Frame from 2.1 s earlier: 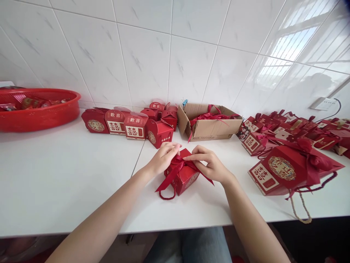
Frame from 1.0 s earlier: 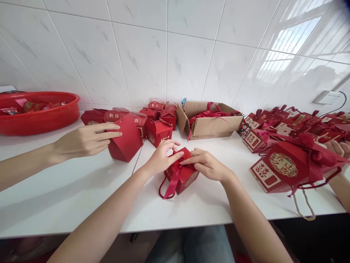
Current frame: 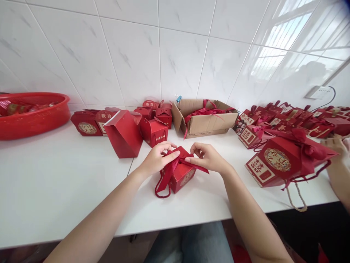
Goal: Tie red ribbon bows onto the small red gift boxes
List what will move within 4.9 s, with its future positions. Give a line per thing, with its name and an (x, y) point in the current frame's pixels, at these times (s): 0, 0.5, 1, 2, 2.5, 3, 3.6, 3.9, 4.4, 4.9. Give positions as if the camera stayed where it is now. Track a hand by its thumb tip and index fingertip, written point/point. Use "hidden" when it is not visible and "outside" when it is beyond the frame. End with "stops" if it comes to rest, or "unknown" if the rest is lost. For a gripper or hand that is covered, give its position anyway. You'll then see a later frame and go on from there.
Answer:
left hand: (181, 152)/(170, 160) (183, 154)/(169, 160) (184, 155)/(166, 159) (185, 157)/(171, 160) (184, 160)/(166, 161) unknown
right hand: (186, 159)/(194, 158) (187, 153)/(196, 160) (188, 152)/(196, 160) (190, 149)/(196, 157) (190, 149)/(197, 156) (192, 147)/(198, 159) (189, 155)/(201, 160) (189, 156)/(203, 160) (200, 140)/(196, 146) (180, 161)/(183, 164)

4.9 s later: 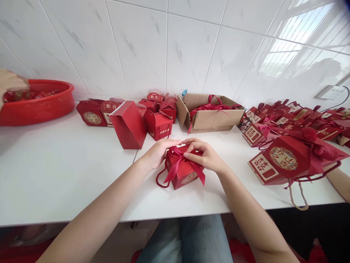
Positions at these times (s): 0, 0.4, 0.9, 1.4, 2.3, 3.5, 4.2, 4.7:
red gift box with ribbon bow: (184, 168) (184, 169) (185, 168) (186, 170) (186, 173) (183, 164) (181, 163) (180, 161)
left hand: (182, 141)/(179, 148) (184, 148)/(171, 152) (183, 142)/(179, 150) (182, 143)/(186, 148) (178, 141)/(174, 153) (185, 151)/(166, 149) (184, 150)/(165, 148) (183, 150)/(163, 147)
right hand: (184, 155)/(187, 158) (185, 158)/(188, 161) (205, 155)/(197, 146) (202, 158)/(204, 155) (200, 155)/(203, 161) (191, 146)/(201, 155) stops

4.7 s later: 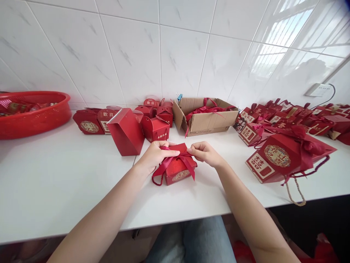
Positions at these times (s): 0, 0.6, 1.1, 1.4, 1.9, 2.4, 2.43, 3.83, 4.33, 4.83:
red gift box with ribbon bow: (178, 165) (180, 169) (185, 175) (211, 162) (240, 132) stops
small red gift box with cord handles: (156, 129) (156, 129) (156, 129) (156, 129) (156, 129) (154, 129) (154, 129) (187, 148) stops
left hand: (180, 154)/(160, 152) (169, 136)/(165, 154) (167, 137)/(175, 154) (178, 145)/(186, 148) (176, 148)/(174, 146) (161, 139)/(145, 131) (160, 137)/(144, 130) (168, 149)/(170, 145) stops
right hand: (187, 149)/(197, 158) (194, 151)/(197, 155) (198, 193)/(195, 154) (217, 176)/(226, 152) (220, 168)/(222, 160) (220, 169)/(222, 161) (220, 169)/(222, 161) (215, 138)/(222, 128) unknown

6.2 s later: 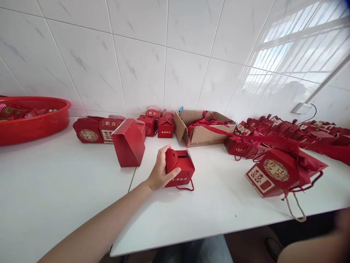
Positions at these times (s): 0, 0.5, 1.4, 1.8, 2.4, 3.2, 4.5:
long red satin ribbon: hidden hidden (218, 182) (216, 183) (213, 185) (216, 181) (209, 179)
left hand: (178, 167)/(171, 147) (171, 163)/(167, 143) (173, 164)/(171, 146) (174, 165)/(171, 146) (174, 166)/(171, 146) (176, 170)/(174, 149) (177, 171)/(176, 150)

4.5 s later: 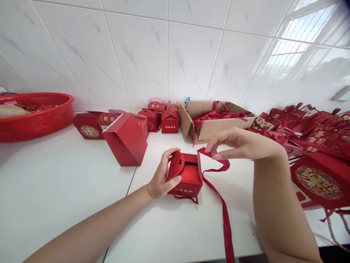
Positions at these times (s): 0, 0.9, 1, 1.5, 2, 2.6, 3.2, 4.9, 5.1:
long red satin ribbon: (220, 196) (222, 198) (222, 198) (222, 199) (222, 199) (225, 201) (224, 203) (254, 153) (212, 174)
left hand: (180, 177)/(178, 150) (180, 177)/(178, 150) (180, 176)/(178, 150) (180, 177)/(178, 150) (180, 176)/(178, 150) (180, 174)/(179, 149) (181, 176)/(179, 150) (176, 169)/(174, 150) (169, 166)/(170, 152)
right hand: (216, 158)/(206, 155) (217, 164)/(206, 159) (212, 165)/(203, 160) (208, 162)/(198, 153) (209, 161)/(201, 161) (203, 162)/(200, 158) (198, 163)/(192, 154) (293, 116)/(252, 109) (194, 144)/(195, 137)

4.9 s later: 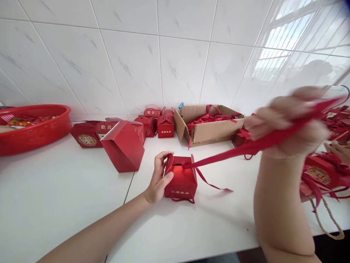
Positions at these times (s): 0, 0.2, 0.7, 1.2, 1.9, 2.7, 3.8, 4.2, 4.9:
long red satin ribbon: (235, 152) (202, 173) (194, 175) (192, 176) (191, 168) (164, 161) (184, 169) stops
left hand: (171, 172)/(169, 154) (164, 169)/(165, 156) (163, 170)/(165, 156) (162, 171)/(167, 161) (166, 140)/(163, 149) (132, 49)/(127, 64) (161, 64)/(150, 71) (166, 69)/(153, 81) (167, 74)/(165, 81)
right hand: (259, 120)/(232, 114) (184, 147)/(186, 141) (172, 158)/(178, 152) (168, 159)/(176, 155) (206, 157)/(215, 162) (202, 186)/(200, 198) (236, 91)/(228, 104) (243, 95)/(249, 105) (230, 94)/(224, 91)

